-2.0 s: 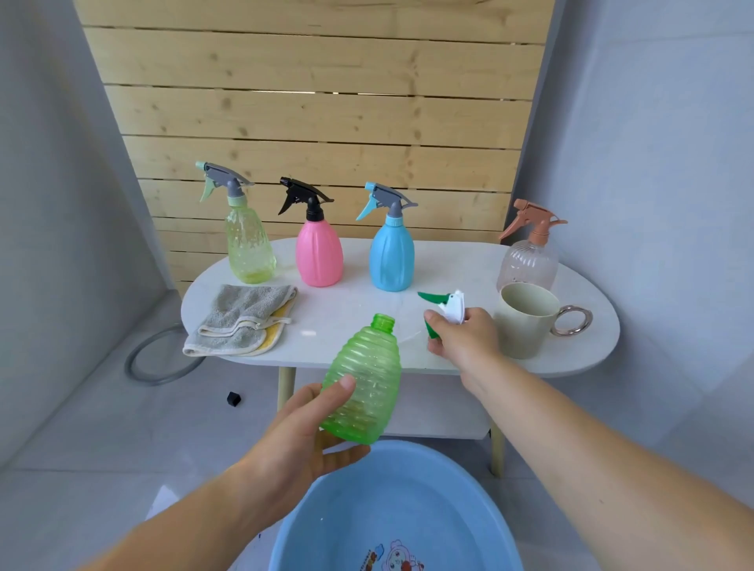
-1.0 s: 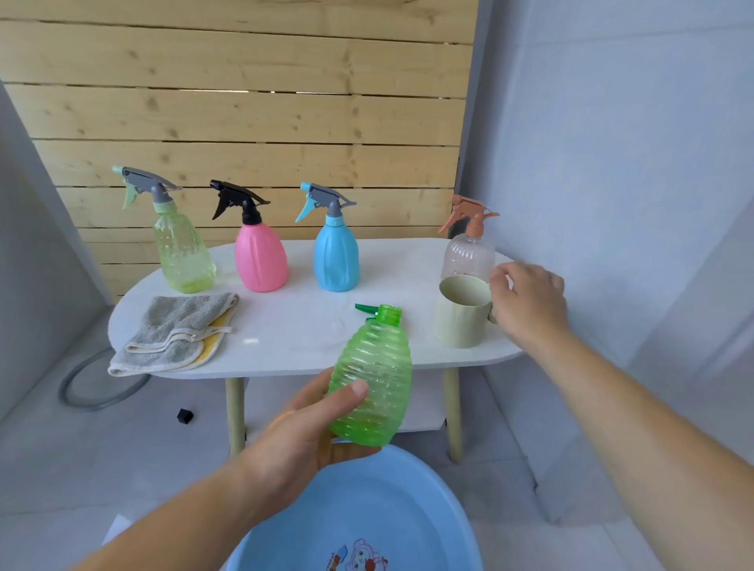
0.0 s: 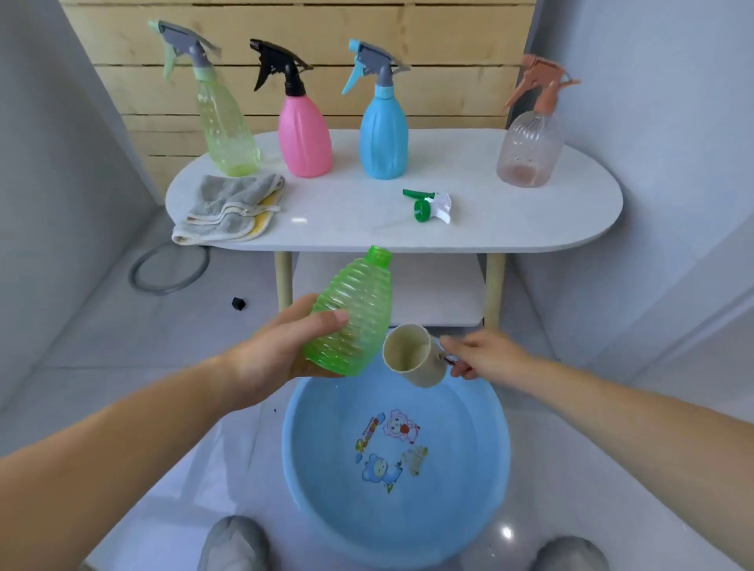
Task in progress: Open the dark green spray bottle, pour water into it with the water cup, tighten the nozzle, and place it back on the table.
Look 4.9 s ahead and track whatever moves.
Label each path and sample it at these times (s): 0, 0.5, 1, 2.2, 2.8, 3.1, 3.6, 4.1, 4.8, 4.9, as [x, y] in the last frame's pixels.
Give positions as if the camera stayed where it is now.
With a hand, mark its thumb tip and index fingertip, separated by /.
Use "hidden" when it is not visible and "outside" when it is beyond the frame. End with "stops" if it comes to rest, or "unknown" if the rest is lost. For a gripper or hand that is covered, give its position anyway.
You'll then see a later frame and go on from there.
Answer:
dark green ribbed bottle: [352, 314] [358, 376] [358, 375] [334, 346] [344, 328] [363, 340] [378, 339] [371, 338] stops
cream cup with ring handle: [415, 354] [403, 399] [398, 391] [383, 377] [424, 263] [429, 230] [423, 230] [411, 225] [415, 221] [416, 219]
left hand: [344, 324]/[354, 306] [357, 378]/[357, 371] [357, 378]/[358, 374] [333, 353]/[333, 344] [344, 376]/[346, 307] [372, 388]/[357, 313] [389, 386]/[371, 310] [384, 384]/[365, 311] [385, 389]/[367, 315] [386, 392]/[367, 317]
right hand: [437, 337]/[452, 369] [416, 406]/[444, 423] [413, 402]/[434, 412] [410, 373]/[420, 397] [482, 253]/[493, 298] [497, 220]/[495, 274] [495, 222]/[491, 276] [477, 219]/[476, 266] [484, 218]/[484, 261] [486, 216]/[486, 260]

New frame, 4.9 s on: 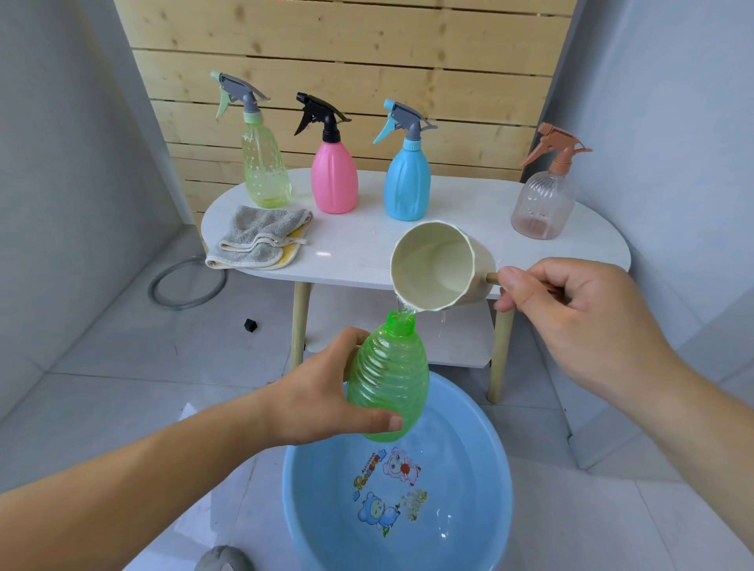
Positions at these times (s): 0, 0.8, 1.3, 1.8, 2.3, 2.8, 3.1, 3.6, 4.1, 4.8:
dark green ribbed bottle: [389, 377] [390, 381] [389, 383] [388, 383] [389, 385] [390, 386] [389, 388] [386, 383] [377, 393] [365, 403]
cream cup with ring handle: [441, 266] [446, 263] [448, 261] [449, 258] [447, 255] [446, 248] [443, 245] [430, 259] [424, 379] [402, 415]
left hand: [400, 426]/[385, 351] [401, 427]/[386, 356] [401, 429]/[386, 357] [400, 430]/[386, 358] [400, 431]/[385, 360] [399, 433]/[384, 363] [400, 433]/[384, 364] [397, 428]/[383, 360] [386, 436]/[372, 367] [367, 447]/[369, 390]
right hand: [506, 271]/[504, 310] [504, 271]/[505, 305] [506, 269]/[505, 298] [502, 273]/[505, 295] [510, 274]/[511, 297] [507, 275]/[518, 297] [504, 277]/[524, 299] [485, 288]/[498, 312] [442, 366]/[447, 400] [419, 434]/[437, 447]

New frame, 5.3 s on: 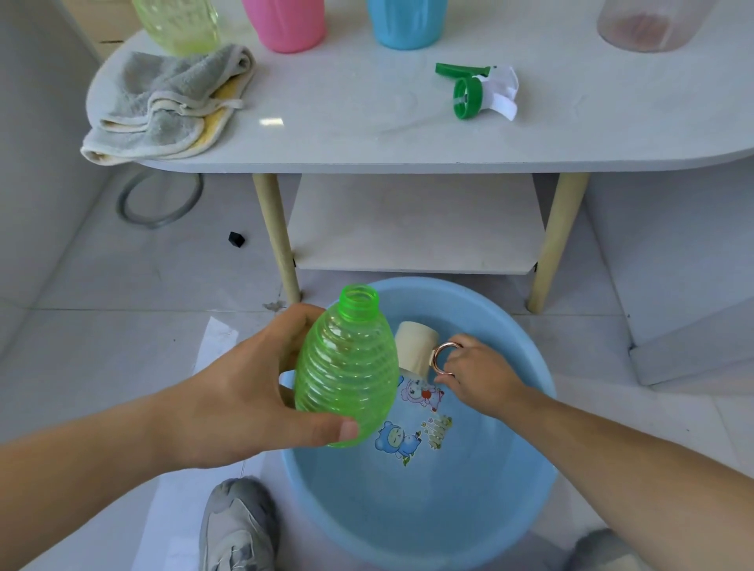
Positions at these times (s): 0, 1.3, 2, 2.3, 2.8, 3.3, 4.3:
dark green ribbed bottle: [348, 367] [315, 334] [352, 333] [354, 335] [355, 339] stops
cream cup with ring handle: [413, 348] [451, 206] [464, 95] [454, 81] [448, 49] [460, 55] [483, 20]
left hand: [351, 437]/[355, 336] [340, 444]/[327, 266] [379, 435]/[362, 269] [377, 436]/[361, 271] [383, 436]/[365, 274] [382, 439]/[368, 282] [380, 439]/[368, 290]
right hand: [433, 375]/[449, 381] [616, 187]/[603, 280] outside/[691, 226] unknown

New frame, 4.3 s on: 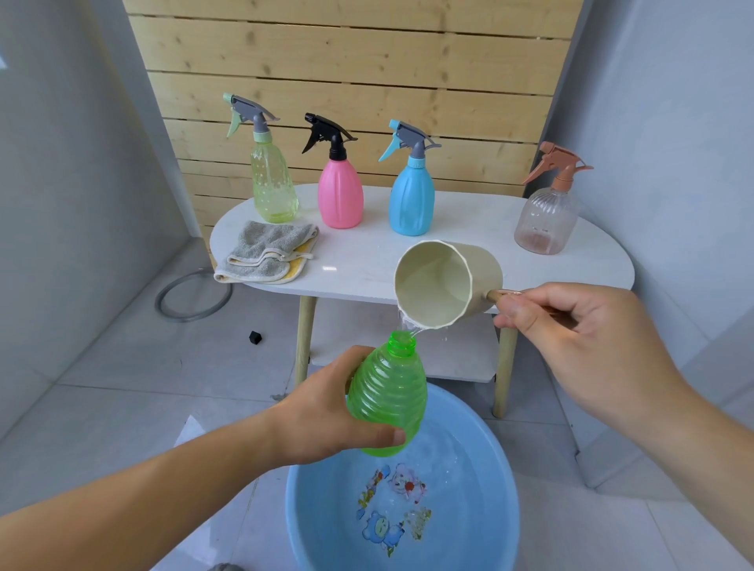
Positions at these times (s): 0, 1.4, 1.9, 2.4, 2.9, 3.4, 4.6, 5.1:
dark green ribbed bottle: [388, 393] [387, 398] [387, 398] [386, 397] [382, 404] [383, 424] [366, 397] [364, 384]
cream cup with ring handle: [447, 284] [447, 280] [444, 273] [429, 275] [431, 381] [417, 422] [400, 443] [431, 352]
left hand: [400, 440]/[391, 367] [400, 443]/[392, 368] [401, 443]/[391, 369] [400, 441]/[389, 368] [395, 450]/[386, 376] [390, 469]/[390, 396] [378, 439]/[371, 372] [379, 430]/[367, 358]
right hand: [503, 300]/[493, 311] [504, 307]/[502, 326] [498, 311]/[505, 328] [485, 322]/[497, 332] [457, 373]/[457, 404] [419, 440]/[441, 454] [419, 430]/[425, 452] [480, 348]/[479, 383]

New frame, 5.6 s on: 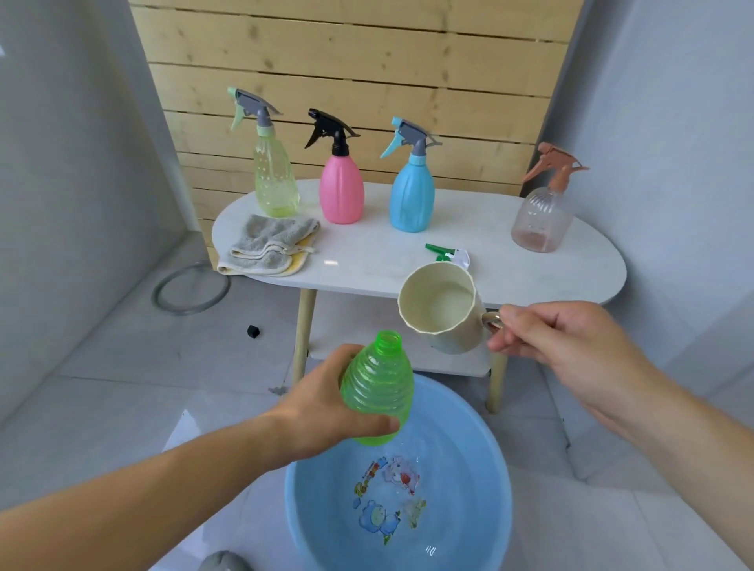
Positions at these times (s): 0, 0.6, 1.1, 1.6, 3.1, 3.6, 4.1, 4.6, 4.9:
dark green ribbed bottle: [378, 389] [382, 385] [382, 385] [379, 381] [379, 371] [407, 324] [450, 313] [449, 318] [430, 319]
cream cup with ring handle: [443, 307] [425, 301] [425, 297] [428, 309] [452, 346] [572, 248] [588, 243] [564, 240] [564, 240]
left hand: [396, 429]/[379, 364] [399, 426]/[385, 362] [400, 425]/[384, 361] [397, 421]/[381, 359] [397, 413]/[382, 349] [429, 362]/[407, 307] [468, 349]/[451, 299] [470, 354]/[451, 304] [450, 355]/[433, 304]
right hand: [503, 307]/[491, 339] [482, 306]/[471, 336] [479, 308]/[471, 333] [489, 302]/[484, 340] [462, 384]/[477, 384] [581, 251]/[575, 266] [606, 245]/[602, 251] [633, 218]/[623, 231] [486, 222]/[481, 230]

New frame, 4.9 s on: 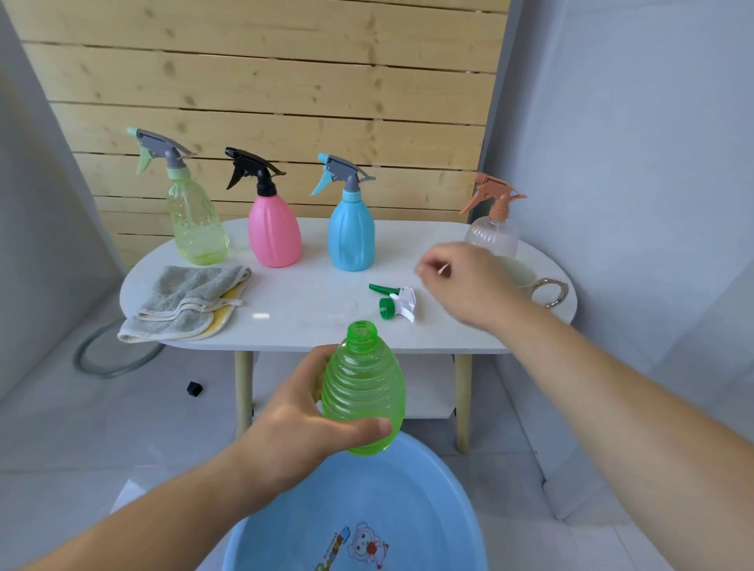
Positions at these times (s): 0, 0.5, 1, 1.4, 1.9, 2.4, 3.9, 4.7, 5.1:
dark green ribbed bottle: [363, 389] [326, 396] [308, 399] [318, 408] [319, 402] [334, 334] [350, 282] stops
white and green spray nozzle: [396, 303] [395, 294] [423, 208] [402, 175] [295, 291] [318, 222] [337, 211] stops
left hand: [385, 435]/[368, 367] [345, 443]/[329, 372] [331, 446]/[312, 373] [341, 457]/[324, 378] [342, 444]/[325, 367] [348, 364]/[337, 309] [361, 300]/[348, 259] stops
right hand: [423, 264]/[420, 272] [385, 307]/[392, 297] [409, 250]/[407, 217] [400, 236]/[390, 198] [318, 327]/[298, 305] [341, 256]/[313, 185] [344, 239]/[332, 180] stops

